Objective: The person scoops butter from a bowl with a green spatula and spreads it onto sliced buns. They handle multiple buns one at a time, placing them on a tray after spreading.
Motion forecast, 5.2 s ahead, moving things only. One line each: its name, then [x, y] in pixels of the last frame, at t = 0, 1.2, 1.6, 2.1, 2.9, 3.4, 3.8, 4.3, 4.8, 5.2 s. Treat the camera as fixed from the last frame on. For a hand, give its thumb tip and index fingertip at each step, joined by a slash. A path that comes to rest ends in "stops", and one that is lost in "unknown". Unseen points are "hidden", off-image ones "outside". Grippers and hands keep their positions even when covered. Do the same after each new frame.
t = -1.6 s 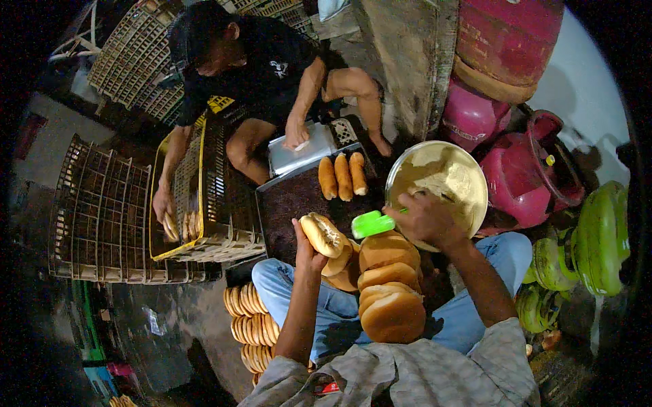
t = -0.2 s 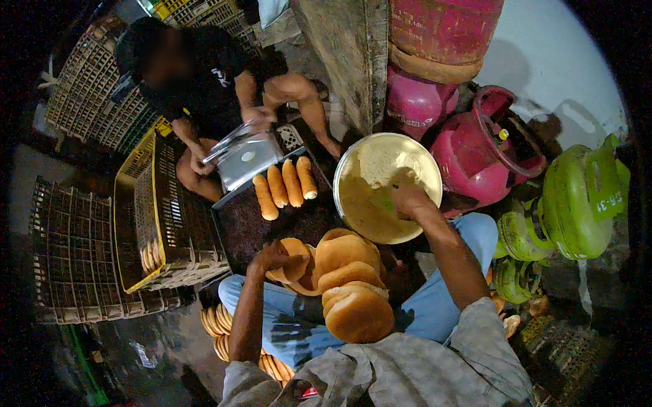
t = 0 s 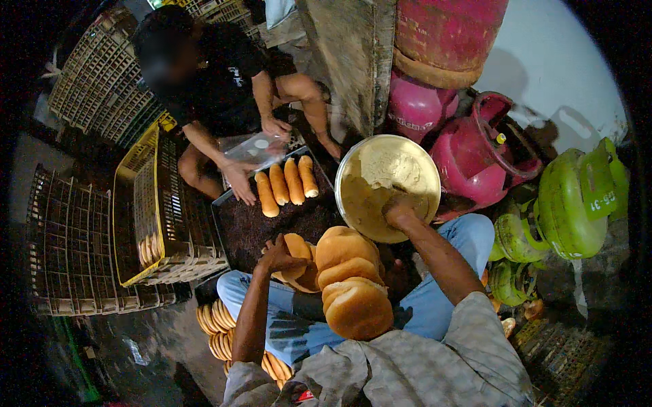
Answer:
green spatula: [379, 200] [336, 201] [350, 184] [399, 198] [342, 207] [316, 238] [348, 181] [373, 182] [388, 203] [397, 218]
sliced bun: [293, 254] [259, 229] [278, 226] [264, 194] [264, 194] [264, 194] [264, 194] hidden hidden hidden
sliced bun: [306, 273] [306, 273] [306, 273] [306, 273] [278, 243] [281, 242] [262, 224] [261, 207] [264, 194] [264, 194]
sliced bun: hidden hidden hidden hidden [301, 266] [301, 266] [301, 266] [301, 266] [299, 259] [285, 247]
left hand: [305, 266]/[279, 237] [254, 231]/[257, 217] [291, 232]/[287, 224] [293, 242]/[280, 222] [259, 227]/[278, 224] [261, 224]/[278, 223] [267, 223]/[260, 213] [269, 203]/[265, 205] [318, 270]/[302, 243] [300, 255]/[278, 232]
right hand: [389, 220]/[390, 213] [364, 203]/[351, 192] [377, 188]/[370, 178] [407, 204]/[410, 200] [368, 213]/[364, 209] [340, 232]/[325, 221] [377, 187]/[367, 174] [395, 190]/[388, 182] [403, 198]/[403, 197] [407, 211]/[407, 206]

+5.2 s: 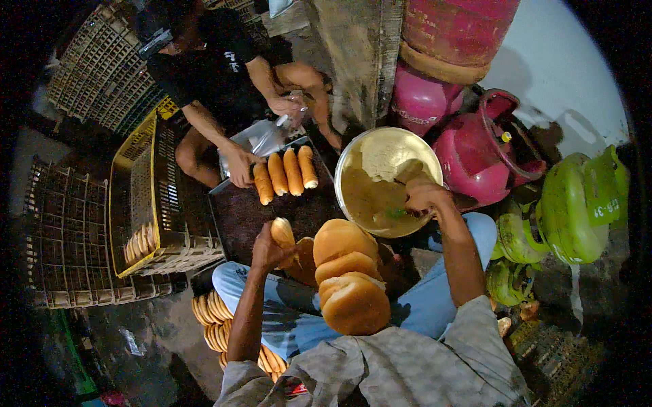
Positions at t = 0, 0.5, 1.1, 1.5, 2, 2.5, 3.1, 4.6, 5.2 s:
green spatula: [397, 213] [312, 214] [351, 180] [361, 174] [396, 193] [392, 214] [313, 212] [385, 170] [419, 214]
sliced bun: [282, 239] [302, 235] [250, 221] [278, 220] [262, 184] [262, 184] [262, 184] [262, 184] hidden
sliced bun: [303, 263] [303, 263] [303, 263] [303, 263] [303, 263] [295, 256] [299, 234] [263, 182] [265, 186]
sliced bun: [356, 307] [356, 307] [356, 307] [356, 307] [356, 307] [356, 307] [356, 307] [356, 307] [346, 293]
left hand: [297, 247]/[275, 223] [265, 213]/[300, 206] [260, 222]/[256, 212] [290, 229]/[291, 212] [290, 223]/[279, 205] [312, 259]/[300, 234] [267, 208]/[303, 204] [279, 199]/[271, 193] [343, 288]/[331, 255]
right hand: [408, 206]/[408, 201] [339, 218]/[332, 209] [378, 184]/[368, 171] [385, 179]/[380, 169] [409, 194]/[406, 191] [402, 209]/[401, 203] [338, 216]/[332, 206] [401, 179]/[398, 175] [418, 191]/[417, 185]

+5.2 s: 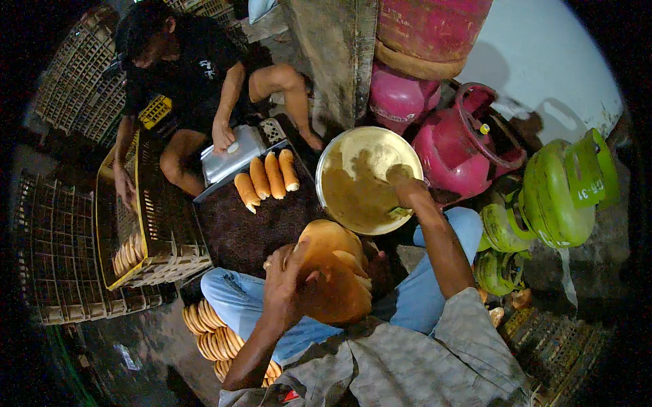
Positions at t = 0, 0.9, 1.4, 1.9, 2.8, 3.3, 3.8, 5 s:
green spatula: [401, 211] [297, 221] [321, 185] [351, 170] [395, 212] [324, 210] [313, 227] [356, 169]
sliced bun: [332, 291] [286, 246] [244, 230] [258, 229] [249, 194] stops
sliced bun: [335, 283] [335, 283] [335, 283] [335, 283] [331, 295] [289, 248] [256, 238] [234, 205]
left hand: [329, 287]/[315, 254] [247, 233]/[276, 219] [248, 232]/[245, 221] [267, 223]/[268, 230] [358, 314]/[355, 285] [252, 226]/[287, 220] [232, 228]/[251, 217] [236, 203]/[235, 203]
right hand: [399, 188]/[398, 182] [324, 223]/[314, 214] [355, 189]/[338, 176] [373, 175]/[368, 165] [396, 196]/[398, 192] [351, 210]/[344, 202] [338, 221]/[325, 211] [377, 174]/[373, 165]

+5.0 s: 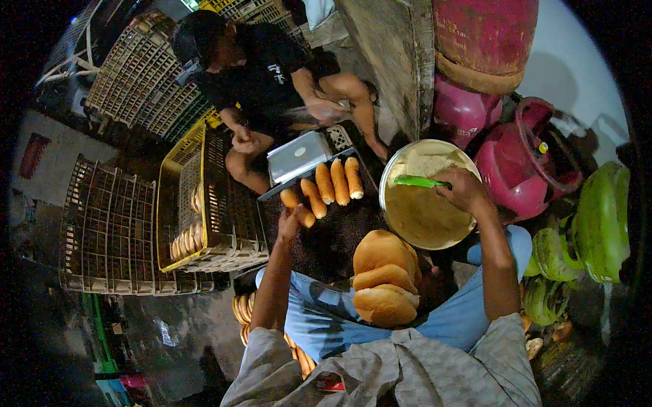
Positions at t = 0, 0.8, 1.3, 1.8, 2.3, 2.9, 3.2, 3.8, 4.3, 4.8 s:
green spatula: [419, 182] [459, 225] [415, 215] [357, 245] [395, 190] [418, 180] [444, 196] [445, 226] [370, 219] [364, 238]
sliced bun: [297, 208] [269, 156] [269, 156] hidden hidden hidden hidden hidden hidden hidden
sliced bun: [385, 305] [383, 296] [355, 280] [324, 251] [299, 231] [292, 221] [250, 137] stops
sliced bun: [384, 279] [384, 279] [384, 279] [384, 279] [384, 279] [384, 279] [384, 279] [375, 279] [336, 246] [311, 248]
left hand: [300, 205]/[299, 204] [375, 290]/[368, 265] [372, 295]/[354, 260] [307, 228]/[335, 228] [311, 234]/[304, 222] [290, 216]/[293, 215] [352, 247]/[342, 241] [390, 292]/[375, 249] [323, 235]/[339, 227] [300, 235]/[314, 229]
right hand: [438, 189]/[435, 179] [464, 211]/[469, 207] [441, 216]/[440, 219] [380, 243]/[369, 233] [422, 198]/[413, 184] [436, 190]/[435, 182] [456, 210]/[455, 207] [458, 220]/[452, 213] [393, 228]/[385, 219] [392, 234]/[377, 222]

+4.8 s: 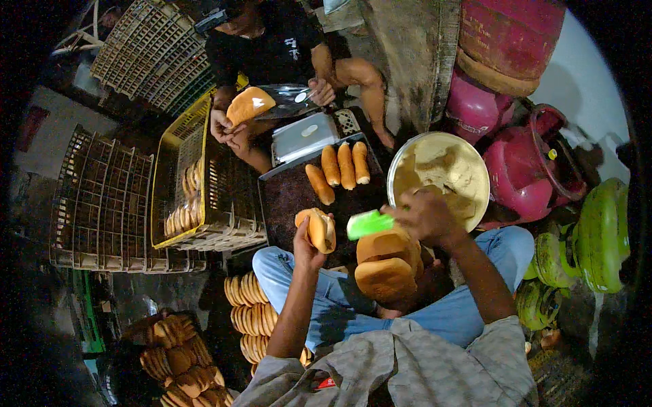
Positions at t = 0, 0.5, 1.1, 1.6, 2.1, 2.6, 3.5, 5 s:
green spatula: [371, 224] [414, 173] [429, 172] [435, 203] [437, 219] [404, 197] [400, 182] hidden
sliced bun: [317, 230] [326, 224] [301, 176] [305, 175] [305, 175] [305, 175] [305, 175] hidden
sliced bun: [385, 280] [385, 280] [385, 280] [385, 280] [382, 264] [370, 242] [270, 205] [258, 104]
sliced bun: hidden hidden hidden hidden hidden [379, 215] [379, 215] [338, 219]
left hand: [303, 217]/[317, 211] [339, 232]/[335, 218] [321, 182]/[293, 180] [366, 245]/[353, 231] [387, 273]/[384, 232] [369, 252]/[361, 226] [279, 208]/[271, 198] [309, 215]/[311, 200]
right hand: [399, 221]/[386, 208] [440, 183]/[432, 169] [446, 182]/[443, 172] [448, 207]/[448, 205] [447, 217]/[446, 211] [428, 207]/[426, 204] [429, 190]/[415, 174] [427, 222]/[428, 221]

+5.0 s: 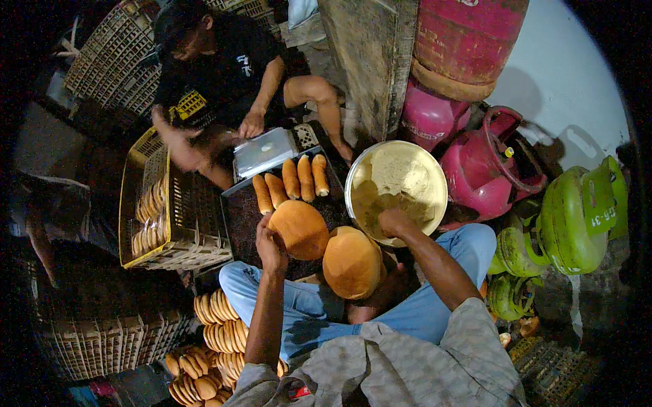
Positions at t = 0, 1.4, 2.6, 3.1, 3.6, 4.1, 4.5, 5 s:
green spatula: hidden [338, 222] [363, 191] [392, 205] [388, 226] [330, 232] [341, 220] [356, 205]
sliced bun: [298, 230] [312, 249] [284, 223] [265, 199] stops
sliced bun: [352, 265] [352, 265] [352, 265] [352, 265] [351, 261] [317, 250] [279, 237] [298, 240]
left hand: [271, 228]/[273, 214] [278, 224]/[311, 223] [290, 230]/[289, 219] [346, 244]/[330, 208] [359, 284]/[360, 240] [290, 228]/[315, 224] [259, 230]/[273, 222] [304, 244]/[305, 228]
right hand: [389, 228]/[389, 227] [351, 227]/[346, 220] [389, 197]/[379, 182] [399, 214]/[399, 209] [401, 222]/[399, 220] [351, 234]/[346, 224] [369, 223]/[358, 210] [377, 208]/[373, 197]

